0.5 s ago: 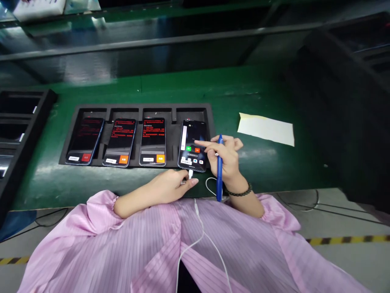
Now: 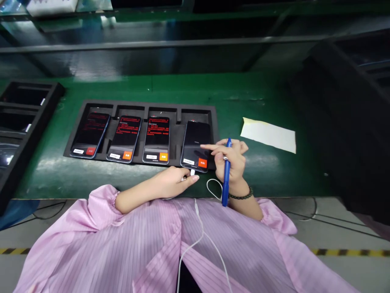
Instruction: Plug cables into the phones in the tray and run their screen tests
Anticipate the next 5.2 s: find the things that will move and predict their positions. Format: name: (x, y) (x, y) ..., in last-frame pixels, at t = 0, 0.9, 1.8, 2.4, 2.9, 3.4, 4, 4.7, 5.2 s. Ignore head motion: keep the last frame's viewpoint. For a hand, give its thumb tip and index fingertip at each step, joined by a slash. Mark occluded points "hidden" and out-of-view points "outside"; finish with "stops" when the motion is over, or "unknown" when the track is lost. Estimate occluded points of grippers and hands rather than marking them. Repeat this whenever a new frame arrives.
blue pen: (227, 173) (237, 179) (219, 172) (219, 178) (214, 163) (212, 164) (220, 168) (225, 168) (224, 169)
right hand: (215, 153)/(205, 154) (225, 160)/(211, 163) (205, 148)/(195, 152) (202, 155)/(193, 158) (204, 140)/(196, 147) (201, 143)/(194, 149) (206, 143)/(196, 150) (216, 143)/(202, 150) (216, 144)/(201, 151)

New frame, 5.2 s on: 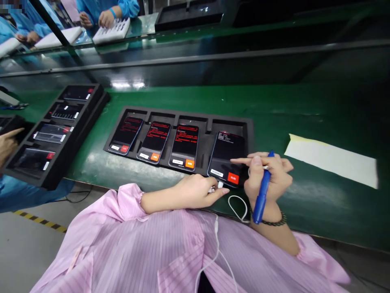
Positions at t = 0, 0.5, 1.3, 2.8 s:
blue pen: (263, 188) (265, 193) (143, 198) (137, 147)
white earphone cable: (216, 225) (200, 219) (160, 217) (159, 197)
short white USB cable: (233, 203) (203, 203) (132, 192) (145, 171)
left hand: (229, 194)/(214, 193) (127, 154)/(131, 156) (113, 178)/(130, 183) (115, 147)/(116, 160)
right hand: (254, 159)/(235, 164) (248, 163)/(241, 171) (114, 178)/(109, 170) (125, 143)/(122, 138)

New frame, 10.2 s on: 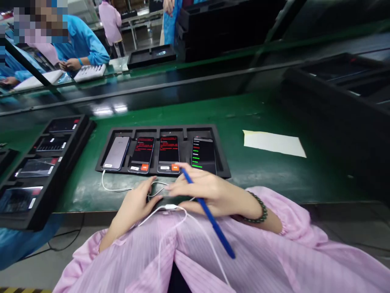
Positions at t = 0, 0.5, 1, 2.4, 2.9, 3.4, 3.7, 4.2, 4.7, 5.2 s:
blue pen: (208, 212) (223, 172) (230, 179) (237, 154) (243, 155) (201, 188) (158, 213) (130, 230) (134, 222) (141, 217)
white earphone cable: (168, 208) (178, 227) (189, 231) (209, 228) (130, 240) (127, 248) (128, 247) (123, 253) (129, 248) (122, 262)
short white USB cable: (160, 192) (187, 204) (196, 196) (208, 190) (91, 220) (85, 230) (91, 231) (93, 234) (99, 223) (103, 229)
left hand: (159, 196)/(157, 181) (143, 191)/(143, 194) (190, 197)/(189, 195) (209, 193)/(203, 201) (83, 199)/(90, 219) (64, 203)/(82, 221) (74, 206)/(88, 225) (67, 242)/(93, 237) unknown
right hand: (181, 209)/(171, 199) (212, 162)/(202, 158) (213, 167)/(204, 166) (220, 146)/(220, 147) (224, 145)/(227, 142) (178, 174)/(179, 173) (140, 206)/(137, 206) (103, 238)/(109, 231) (107, 225)/(114, 224) (116, 216)/(120, 218)

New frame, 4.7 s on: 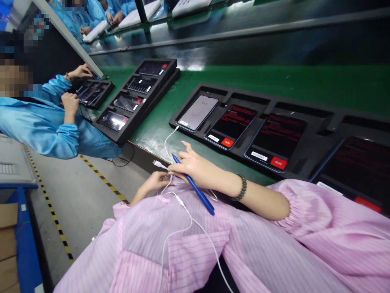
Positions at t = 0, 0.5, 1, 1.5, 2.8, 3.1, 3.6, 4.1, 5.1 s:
blue pen: (193, 185) (206, 186) (202, 156) (193, 128) (251, 151) (250, 152) (226, 156) (233, 167) (250, 148)
white earphone cable: (179, 199) (170, 205) (177, 197) (182, 187) (182, 187) (182, 187) (182, 187) (182, 187) (186, 195)
short white USB cable: (163, 167) (164, 173) (158, 176) (135, 167) (151, 152) (152, 152) (151, 151) (151, 151) (198, 167)
right hand: (170, 172)/(173, 175) (183, 171)/(181, 174) (179, 151)/(188, 146) (174, 133)/(189, 124) (210, 144)/(218, 154) (210, 145)/(219, 154) (197, 136)/(195, 140) (208, 146)/(205, 146) (228, 127)/(239, 124)

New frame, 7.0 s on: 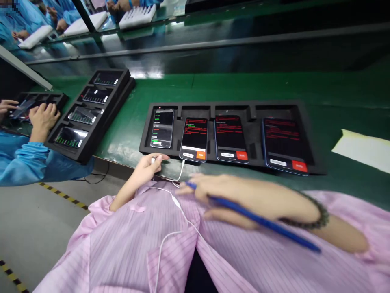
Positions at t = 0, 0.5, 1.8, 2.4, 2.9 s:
blue pen: (253, 216) (230, 218) (196, 143) (197, 143) hidden
white earphone cable: (176, 201) (176, 201) (198, 204) (193, 215) (187, 206)
short white USB cable: (152, 161) (149, 161) (172, 162) (171, 161) (143, 167)
left hand: (168, 156)/(169, 162) (163, 155)/(165, 161) (193, 158)/(183, 170) (186, 159)/(182, 170) (156, 159)/(158, 164)
right hand: (202, 201)/(205, 200) (192, 197)/(191, 208) (192, 133)/(193, 133) (192, 132)/(192, 133) unknown

